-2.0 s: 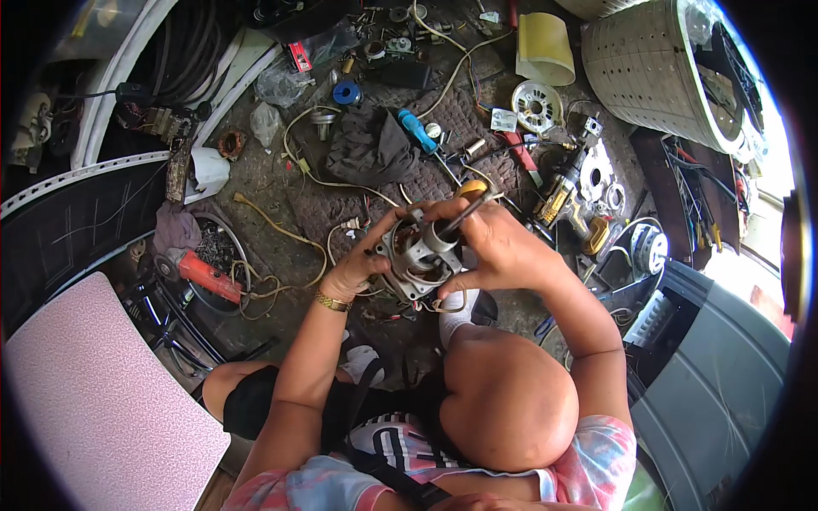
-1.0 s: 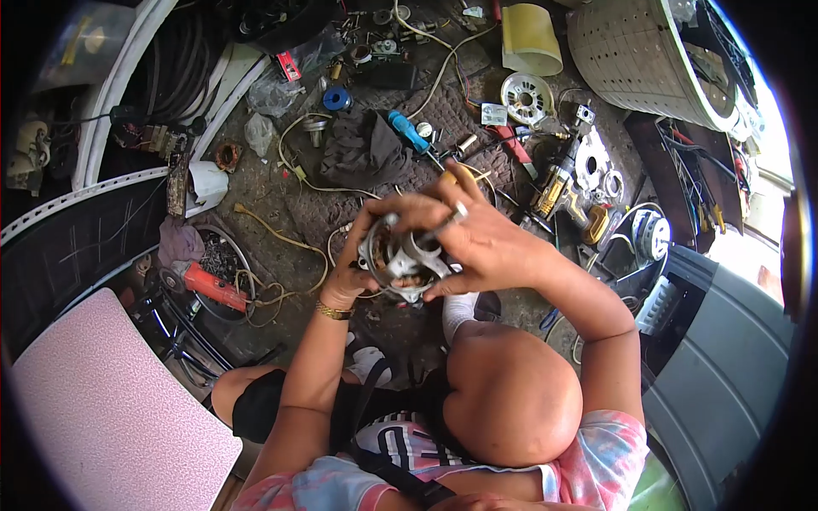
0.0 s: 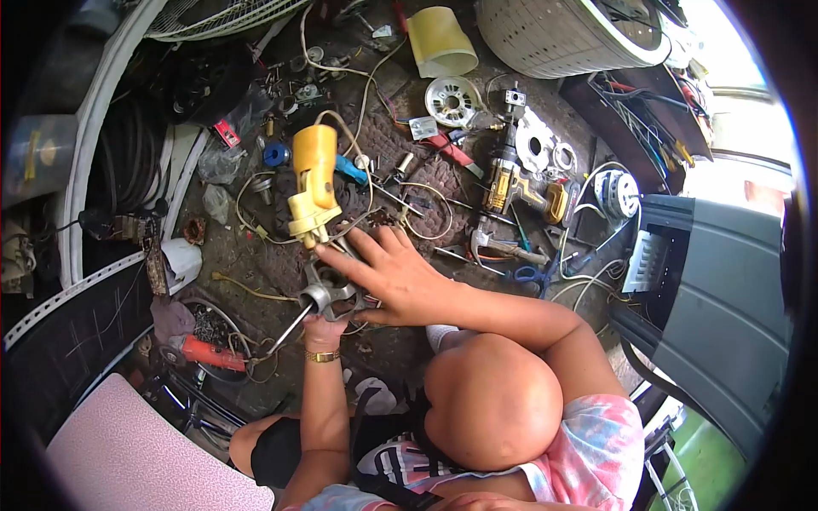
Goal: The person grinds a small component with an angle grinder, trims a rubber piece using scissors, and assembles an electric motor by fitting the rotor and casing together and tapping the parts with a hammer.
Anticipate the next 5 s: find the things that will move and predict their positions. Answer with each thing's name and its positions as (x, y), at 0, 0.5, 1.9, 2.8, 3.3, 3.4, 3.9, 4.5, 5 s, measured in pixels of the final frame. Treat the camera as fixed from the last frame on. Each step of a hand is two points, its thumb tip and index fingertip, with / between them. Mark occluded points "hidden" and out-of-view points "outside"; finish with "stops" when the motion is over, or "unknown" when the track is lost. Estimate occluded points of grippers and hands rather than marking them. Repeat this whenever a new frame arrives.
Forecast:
electric fan motor with yellow plastic mount: (332, 262) (309, 268) (340, 267) (351, 260) (370, 248) (370, 249) (357, 264) (351, 258) (398, 237)
claw hammer: (496, 247) (486, 238) (402, 199) (459, 186) (475, 220) (474, 220) (476, 198) (451, 204) (451, 216)
left hand: (303, 316)/(323, 249) (284, 318)/(298, 235) (335, 304)/(326, 229) (350, 291)/(336, 225) (355, 266)/(344, 218) (353, 266)/(344, 218) (338, 296)/(346, 228) (334, 280)/(330, 227) (380, 246)/(381, 214)
right hand: (366, 311)/(323, 247) (492, 252)/(491, 229) (411, 206)/(409, 200) (455, 197)/(457, 185) (478, 240)/(483, 215) (478, 238)/(484, 215) (483, 203)/(476, 209) (462, 223)/(461, 220) (408, 282)/(396, 204)

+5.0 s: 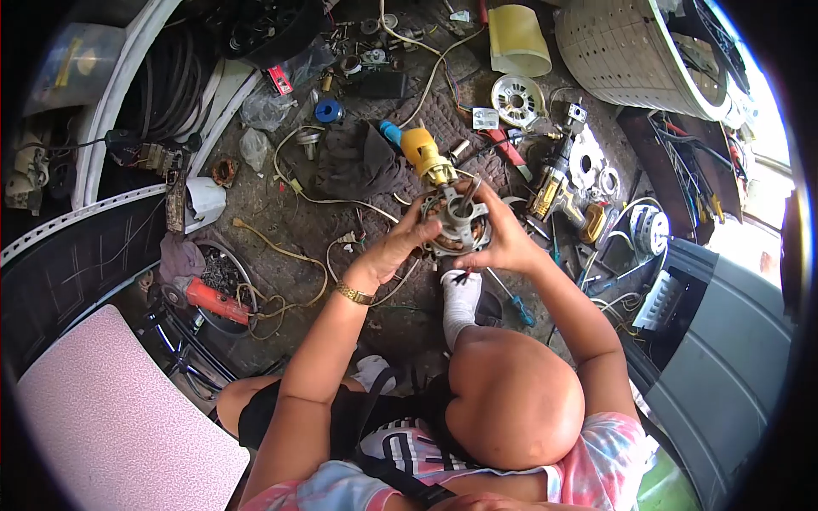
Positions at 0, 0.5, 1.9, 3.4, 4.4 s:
electric fan motor with yellow plastic mount: (454, 220) (468, 214) (437, 240) (386, 265) (352, 215)
long screwdriver with teal and black handle: (509, 294) (509, 294) (509, 294) (509, 294) (498, 259)
left hand: (438, 225)/(436, 193) (467, 262)/(446, 196) (419, 272)/(427, 211) (347, 249)/(381, 222) (311, 210)/(365, 202)
right hand: (455, 268)/(459, 187) (467, 259)/(481, 179) (457, 296)/(439, 203) (409, 317)/(371, 225) (508, 283)/(513, 274)

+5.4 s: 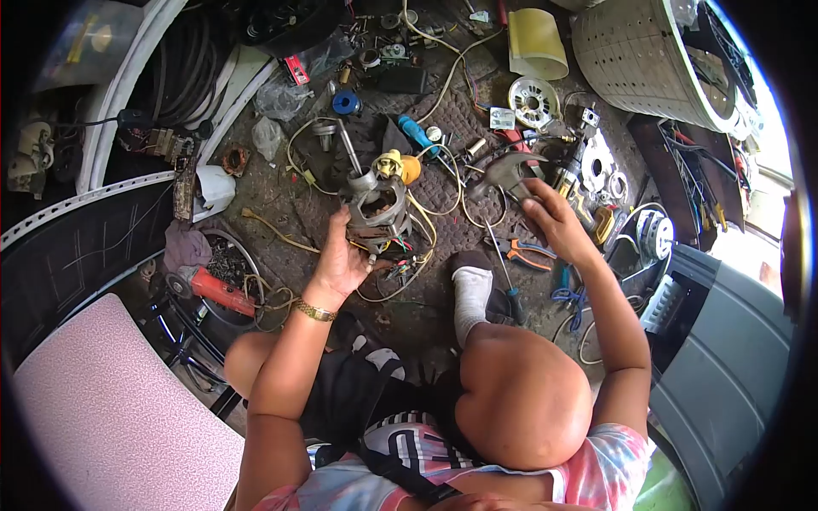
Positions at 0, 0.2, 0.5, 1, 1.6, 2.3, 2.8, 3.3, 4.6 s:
electric fan motor with yellow plastic mount: (380, 215) (379, 215) (380, 214) (379, 216) (393, 208) (415, 235) (398, 225) (389, 218) (415, 245)
claw hammer: (515, 179) (474, 133) (434, 142) (453, 163) (425, 258) (406, 173) (491, 164) (474, 177) (533, 255)
left hand: (341, 204)/(383, 201) (349, 207)/(381, 203) (350, 208)/(381, 201) (360, 213)/(366, 189) (379, 212)/(371, 180) (412, 252)/(398, 202) (380, 229)/(382, 190) (366, 203)/(379, 187) (403, 236)/(411, 215)
right hand: (530, 197)/(521, 185) (510, 162)/(498, 129) (479, 167)/(460, 129) (486, 194)/(465, 158) (470, 270)/(458, 251) (455, 186)/(428, 155) (502, 191)/(496, 161) (490, 204)/(481, 168) (473, 198)/(473, 183)

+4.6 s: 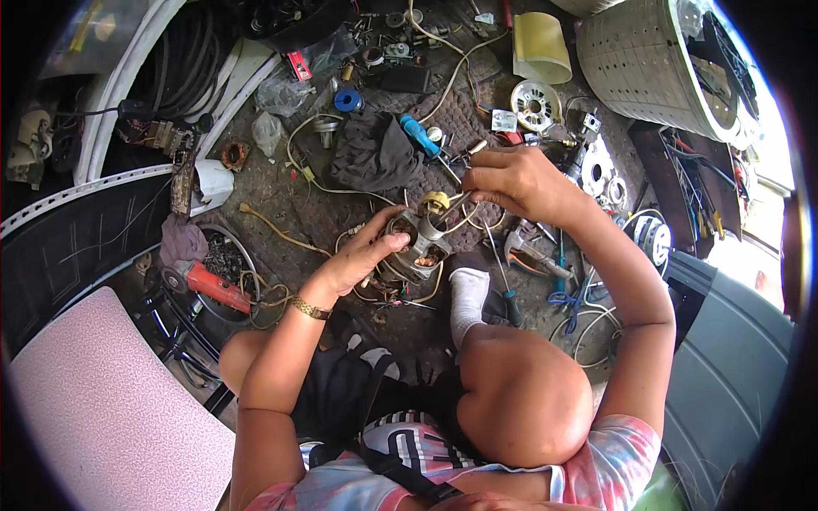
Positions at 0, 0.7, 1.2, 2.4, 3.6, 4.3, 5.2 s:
electric fan motor with yellow plastic mount: (415, 245) (413, 273) (411, 281) (423, 258) (421, 260) (405, 246) (425, 243)
left hand: (404, 236)/(412, 215) (399, 256)/(424, 242) (397, 264)/(429, 250) (407, 265)/(412, 223) (419, 279)/(393, 191) (379, 217)/(410, 201) (396, 223)/(436, 217)
right hand: (475, 200)/(476, 185) (488, 239)/(491, 227) (474, 267)/(471, 254) (473, 249)/(473, 223) (447, 244)/(420, 216) (456, 224)/(464, 197) (458, 230)/(464, 187)

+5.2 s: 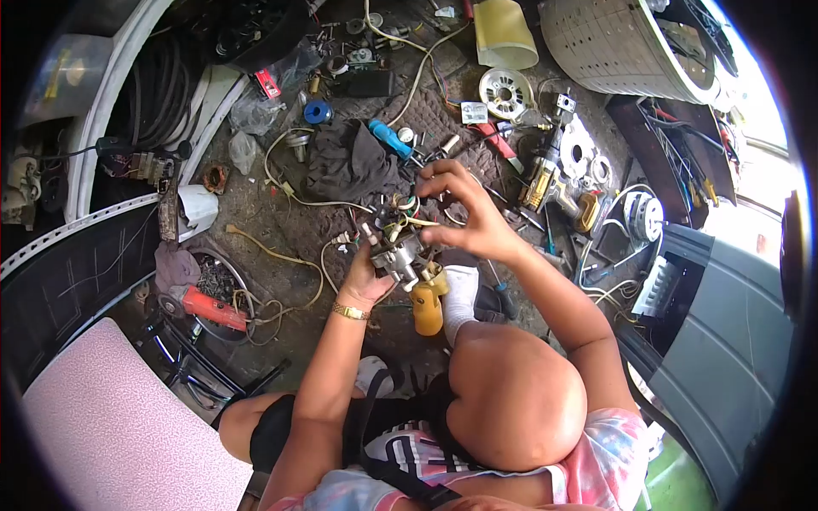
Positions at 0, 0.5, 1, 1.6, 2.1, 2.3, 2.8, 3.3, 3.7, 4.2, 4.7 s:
electric fan motor with yellow plastic mount: (399, 245) (374, 227) (387, 228) (398, 236) (397, 240) (404, 246) (412, 242) (412, 239) (410, 243) (351, 252) (354, 244)
claw hammer: (537, 252) (515, 229) (482, 207) (463, 224) (491, 213) (431, 218) (428, 202) (457, 207) (431, 202) (501, 241) (523, 250)
left hand: (367, 229)/(409, 218) (339, 213)/(379, 204) (354, 219)/(377, 206) (357, 219)/(381, 211) (367, 221)/(375, 211) (380, 226)/(383, 209) (384, 226)/(395, 210) (384, 232)/(390, 207) (385, 234)/(394, 207) (326, 216)/(375, 198) (338, 214)/(361, 188)
right hand: (425, 229)/(426, 184) (511, 249)/(513, 234) (490, 231)/(490, 211) (472, 239)/(466, 231) (485, 232)/(483, 217) (460, 228)/(447, 208) (461, 216)/(449, 194) (465, 224)/(454, 205) (456, 223)/(449, 206) (505, 258)/(504, 240) (436, 201)/(436, 204)

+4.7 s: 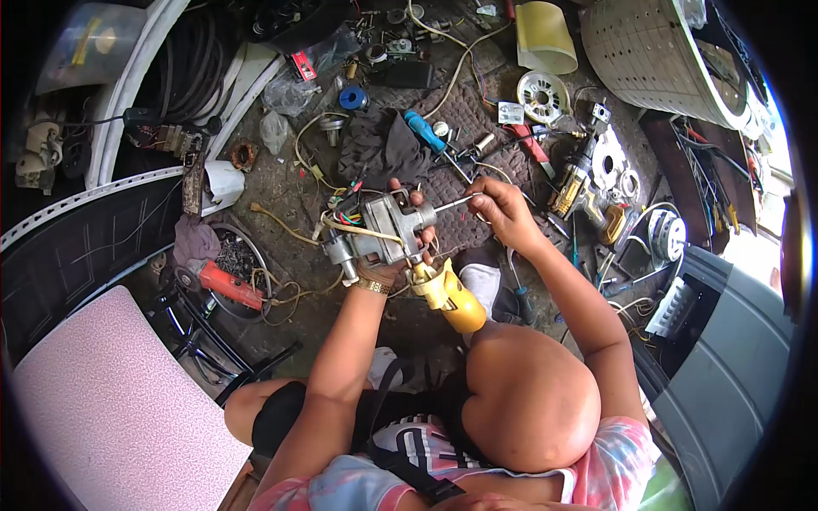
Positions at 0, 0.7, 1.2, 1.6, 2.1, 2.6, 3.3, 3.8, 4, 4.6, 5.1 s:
electric fan motor with yellow plastic mount: (383, 233) (385, 220) (401, 253) (425, 253) (428, 261) (435, 270) (439, 263) (442, 264) (441, 262) (448, 263) (438, 266)
left hand: (371, 202)/(396, 177) (357, 199)/(393, 170) (395, 232)/(418, 217) (376, 232)/(410, 201) (396, 235)/(412, 236) (422, 258)/(430, 259) (424, 265)/(438, 236) (426, 268)/(442, 229) (423, 267)/(439, 228) (444, 284)/(449, 219) (417, 277)/(437, 224)
right hand: (470, 198)/(469, 201) (442, 189)/(446, 167) (429, 236)/(440, 238) (448, 277)/(458, 208) (464, 265)/(451, 213) (472, 266)/(451, 224) (476, 262)/(484, 252) (479, 276)/(473, 266) (481, 282)/(482, 274) (477, 282)/(457, 226) (484, 294)/(483, 277)

